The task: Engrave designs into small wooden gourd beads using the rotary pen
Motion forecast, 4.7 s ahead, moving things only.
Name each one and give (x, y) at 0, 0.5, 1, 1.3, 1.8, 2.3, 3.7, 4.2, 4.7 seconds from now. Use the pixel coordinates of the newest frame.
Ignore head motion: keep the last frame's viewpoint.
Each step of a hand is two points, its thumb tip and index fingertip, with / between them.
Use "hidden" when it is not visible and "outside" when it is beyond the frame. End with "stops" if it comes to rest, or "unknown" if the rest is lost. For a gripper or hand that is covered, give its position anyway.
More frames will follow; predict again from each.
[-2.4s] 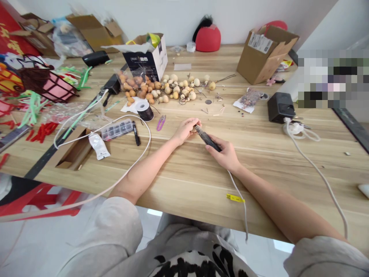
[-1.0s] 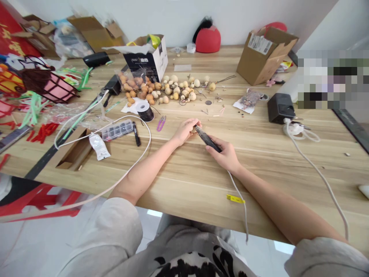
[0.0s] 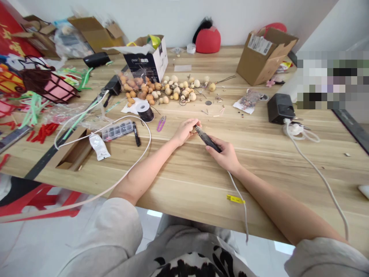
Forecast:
left hand: (199, 119)/(199, 124) (196, 115)/(197, 121) (191, 114)/(195, 117) (190, 110)/(193, 122) (190, 115)/(192, 121) (194, 115)/(193, 119) (195, 115)/(192, 121) stops

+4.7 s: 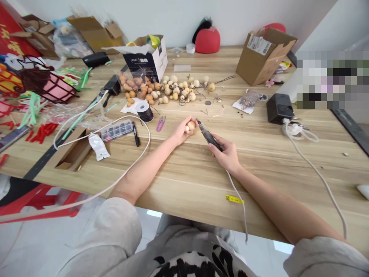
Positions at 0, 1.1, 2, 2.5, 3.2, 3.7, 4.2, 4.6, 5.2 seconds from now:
small tan wooden gourd bead: (190, 127) (194, 125) (194, 122) (194, 120) (195, 121) stops
left hand: (193, 117)/(194, 121) (194, 123)/(196, 117) (196, 121)/(194, 114) (196, 124)/(197, 121) (200, 121)/(193, 123) (195, 116)/(193, 123) (196, 117)/(193, 124) (197, 117)/(194, 123) (202, 122)/(198, 127)

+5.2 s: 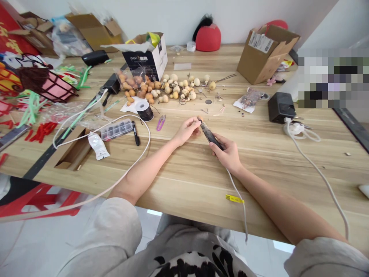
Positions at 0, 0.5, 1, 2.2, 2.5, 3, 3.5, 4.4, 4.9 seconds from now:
black corded rotary pen: (210, 136) (213, 134) (218, 133) stops
left hand: (202, 121)/(198, 126) (203, 121)/(199, 125) (202, 123)/(199, 127) (199, 124)/(190, 126) (198, 116)/(197, 124) (201, 120)/(191, 121) (198, 120)/(197, 114) stops
right hand: (210, 144)/(208, 136) (212, 142)/(211, 133) (216, 137)/(216, 128) stops

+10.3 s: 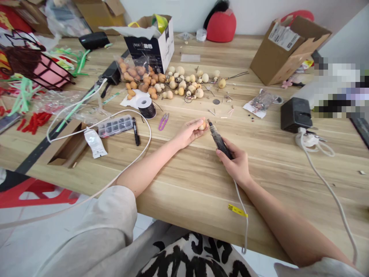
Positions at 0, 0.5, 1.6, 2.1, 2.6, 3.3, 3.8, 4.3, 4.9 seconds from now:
left hand: (204, 121)/(205, 120) (205, 119)/(200, 123) (203, 124)/(195, 124) (204, 130)/(200, 116) (208, 132)/(203, 121) stops

